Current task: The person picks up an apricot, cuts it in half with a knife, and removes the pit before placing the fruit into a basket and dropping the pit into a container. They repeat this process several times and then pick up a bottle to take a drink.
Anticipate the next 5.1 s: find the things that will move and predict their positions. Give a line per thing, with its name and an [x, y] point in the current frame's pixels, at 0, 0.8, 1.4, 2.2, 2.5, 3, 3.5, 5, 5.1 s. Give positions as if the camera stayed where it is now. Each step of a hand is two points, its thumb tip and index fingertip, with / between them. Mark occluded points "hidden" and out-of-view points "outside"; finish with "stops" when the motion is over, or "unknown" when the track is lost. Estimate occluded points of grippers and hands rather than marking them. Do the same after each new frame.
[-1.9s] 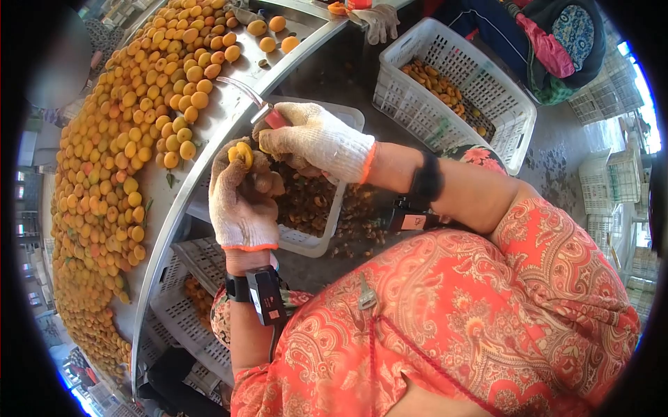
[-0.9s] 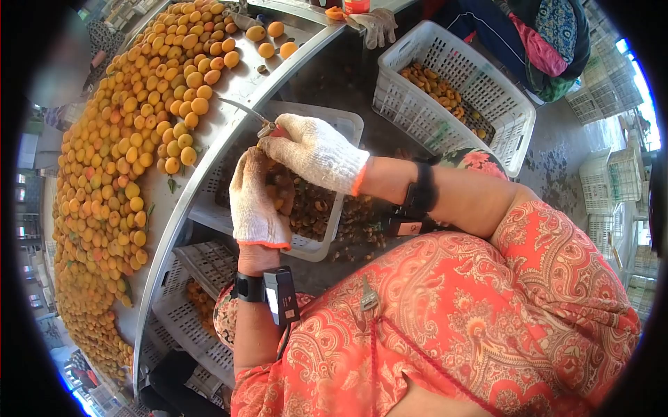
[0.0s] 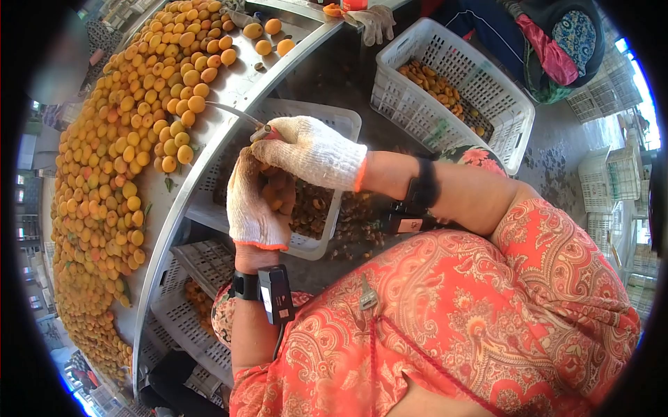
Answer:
red-handled curved knife: [262, 128] [259, 138] [258, 143] [258, 134] [272, 106] [285, 87] [307, 70] [330, 59] [344, 46]
split yellow apricot: [271, 181] [271, 184] [266, 184] [259, 185] [253, 165] [249, 166] [259, 162] [301, 165] [308, 164]
left hand: [243, 152]/[258, 149] [238, 154]/[264, 151] [238, 151]/[259, 142] [248, 169]/[252, 144] [255, 173]/[252, 147] [255, 169]/[253, 145] [272, 162]/[270, 144] [304, 158]/[308, 168] [315, 157]/[319, 171]
right hand: [256, 154]/[256, 153] [256, 163]/[268, 159] [257, 165]/[273, 159] [252, 160]/[254, 161] [259, 126]/[263, 138] [271, 105]/[270, 115] [270, 90]/[270, 101] [298, 89]/[320, 119] [308, 76]/[326, 107]

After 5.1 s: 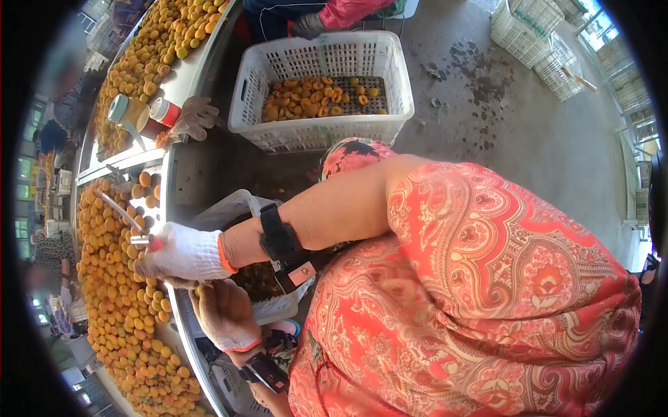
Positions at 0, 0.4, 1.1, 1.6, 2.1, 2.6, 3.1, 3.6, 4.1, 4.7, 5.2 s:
red-handled curved knife: [144, 237] [164, 216] [168, 284] [156, 293] [182, 246] [139, 282] [152, 293] [168, 293] [169, 259] [162, 285] [169, 288]
split yellow apricot: [198, 293] [213, 295] hidden hidden [234, 316] [225, 323] [236, 323] [228, 326] [231, 325] [236, 324] [243, 327]
left hand: [199, 286]/[208, 291] [216, 286]/[226, 299] [239, 317]/[230, 317] [208, 337]/[220, 323] [205, 319]/[221, 310] [207, 329]/[219, 316] [228, 327]/[224, 313] [226, 322]/[224, 318] [231, 314]/[234, 323] [240, 319]/[242, 311] [249, 319]/[251, 310]
right hand: [145, 273]/[165, 278] [167, 252]/[176, 257] [163, 294]/[191, 298] [159, 313]/[178, 321] [170, 263]/[194, 276] [132, 306]/[164, 321] [147, 321]/[172, 326] [158, 316]/[174, 324] [162, 290]/[184, 305] [153, 312]/[175, 316] [166, 313]/[183, 314]

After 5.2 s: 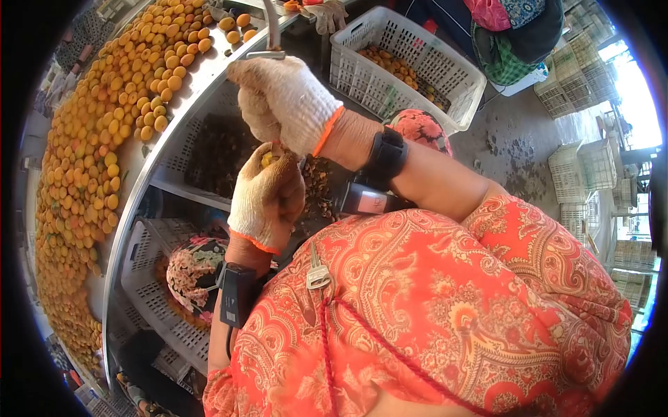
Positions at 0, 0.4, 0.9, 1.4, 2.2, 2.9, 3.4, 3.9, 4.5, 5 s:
red-handled curved knife: [273, 55] [299, 60] [299, 57] [297, 51] [286, 68] [246, 119] [261, 109] [250, 91] [191, 224] [225, 222]
split yellow apricot: [269, 160] [266, 161] [264, 156] [259, 152] [156, 209] hidden hidden hidden hidden hidden
orange apricot with red blush: hidden hidden hidden hidden hidden hidden [179, 70] [166, 100] [116, 256] [135, 231]
left hand: [289, 152]/[291, 151] [289, 161]/[290, 140] [245, 132]/[273, 142] [247, 134]/[269, 140] [130, 190]/[150, 176] [87, 162]/[91, 153] [181, 87]/[180, 75] [162, 95]/[166, 85] [146, 279]/[95, 209] [159, 253]/[108, 179]
right hand: [232, 73]/[252, 86] [263, 57]/[292, 80] [262, 52]/[290, 81] [266, 46]/[292, 73] [253, 87]/[268, 89] [251, 134]/[256, 127] [267, 120]/[274, 113] [255, 104]/[257, 103] [211, 263]/[229, 234] [253, 266]/[260, 231]

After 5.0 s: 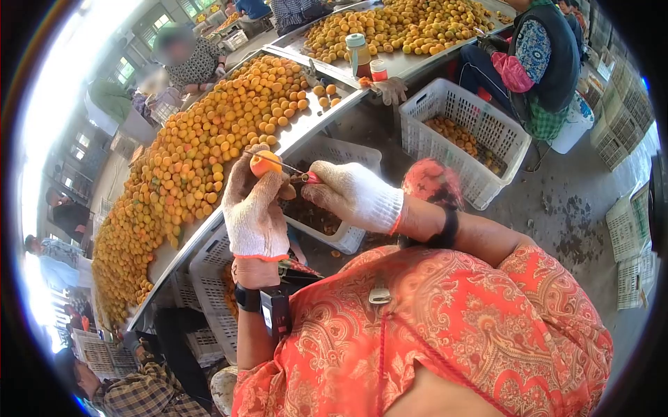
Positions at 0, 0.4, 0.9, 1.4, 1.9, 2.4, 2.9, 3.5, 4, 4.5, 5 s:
red-handled curved knife: [303, 175] [314, 171] [314, 166] [317, 164] [319, 181] [335, 134] [319, 150] [328, 140] [344, 134] [306, 167] [337, 146]
orange apricot with red blush: [265, 165] [280, 152] [283, 141] [293, 143] [274, 154] [319, 172] [316, 192] [329, 204] [330, 191] [323, 211] [279, 194]
left hand: [275, 170]/[259, 146] [289, 158]/[273, 132] [261, 144]/[289, 133] [287, 138]/[294, 130] [250, 148]/[286, 146] [329, 177]/[326, 148] [291, 166]/[318, 163] [313, 168]/[328, 171] [315, 178]/[336, 182] [313, 178]/[320, 182] [263, 182]/[282, 189]
right hand: [308, 196]/[316, 187] [317, 190]/[329, 185] [318, 186]/[331, 172] [322, 182]/[339, 171] [325, 199]/[338, 185] [326, 158]/[332, 157] [310, 172]/[327, 161] [321, 164]/[331, 155] [335, 157]/[327, 165] [332, 188]/[328, 169] [345, 163]/[347, 154]

